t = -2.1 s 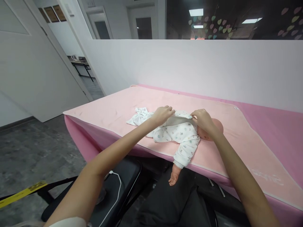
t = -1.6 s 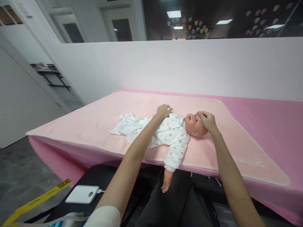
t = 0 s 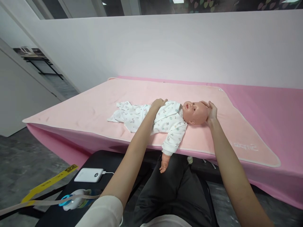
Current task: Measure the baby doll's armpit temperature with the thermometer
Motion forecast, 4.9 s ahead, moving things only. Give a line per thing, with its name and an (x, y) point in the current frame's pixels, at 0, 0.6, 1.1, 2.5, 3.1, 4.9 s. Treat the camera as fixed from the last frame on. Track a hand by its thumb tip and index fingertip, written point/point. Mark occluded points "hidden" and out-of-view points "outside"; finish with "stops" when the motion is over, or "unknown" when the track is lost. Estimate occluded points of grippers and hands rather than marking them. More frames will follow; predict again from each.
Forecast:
left hand: (167, 100)/(164, 106) (167, 100)/(164, 105) (166, 100)/(164, 105) (168, 100)/(164, 105) (166, 100)/(164, 105) (174, 120)/(184, 109)

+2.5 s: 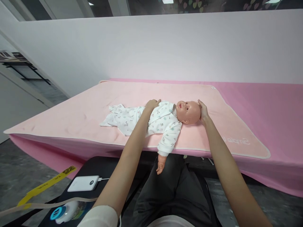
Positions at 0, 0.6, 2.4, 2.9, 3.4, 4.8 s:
left hand: (162, 101)/(158, 106) (160, 100)/(158, 106) (169, 120)/(177, 108) (163, 105)/(165, 96) (163, 99)/(164, 97) (163, 100)/(164, 98)
right hand: (199, 98)/(190, 104) (202, 98)/(196, 101) (195, 100)/(190, 104) (195, 101)/(188, 104) (198, 100)/(194, 101) (171, 108)/(170, 111)

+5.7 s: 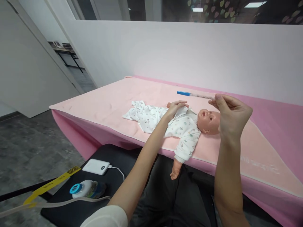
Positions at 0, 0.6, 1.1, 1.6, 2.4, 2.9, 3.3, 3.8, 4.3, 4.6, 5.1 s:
thin pen-like thermometer with blue cap: (196, 96) (194, 98) (223, 149) stops
left hand: (187, 104)/(188, 102) (187, 104)/(189, 103) (188, 108)/(191, 105) (192, 117)/(195, 112) (191, 116)/(192, 110) (190, 120)/(194, 112) (190, 118)/(193, 111) (190, 117)/(192, 110) (191, 118)/(194, 112) stops
right hand: (219, 95)/(216, 96) (215, 102)/(215, 98) (237, 153)/(238, 153) (196, 125)/(195, 125) (193, 118)/(192, 117) stops

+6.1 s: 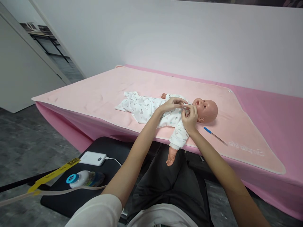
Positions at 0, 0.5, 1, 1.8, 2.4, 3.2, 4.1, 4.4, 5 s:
white patterned baby onesie: (162, 114) (162, 114) (161, 113) (157, 112) (157, 109) (163, 111) stops
left hand: (184, 108)/(188, 104) (185, 106)/(188, 104) (177, 98)/(179, 98) (170, 109)/(171, 110) (170, 113)/(173, 110) (171, 111)/(171, 109) (170, 112)/(169, 106) (168, 112)/(168, 106) (170, 111)/(170, 111)
right hand: (185, 110)/(184, 108) (186, 108)/(185, 107) (175, 111)/(173, 112) (174, 110)/(169, 110) (175, 111)/(174, 112) stops

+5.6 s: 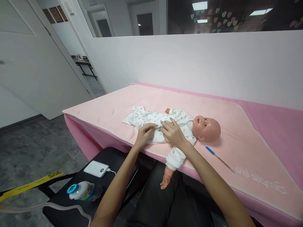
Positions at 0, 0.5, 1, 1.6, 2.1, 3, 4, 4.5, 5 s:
left hand: (154, 128)/(158, 127) (154, 129)/(159, 128) (154, 129)/(159, 128) (158, 130)/(162, 128) (162, 131)/(163, 127) (160, 131)/(161, 131) (159, 131)/(162, 131) (161, 131)/(162, 131) (159, 129)/(160, 131)

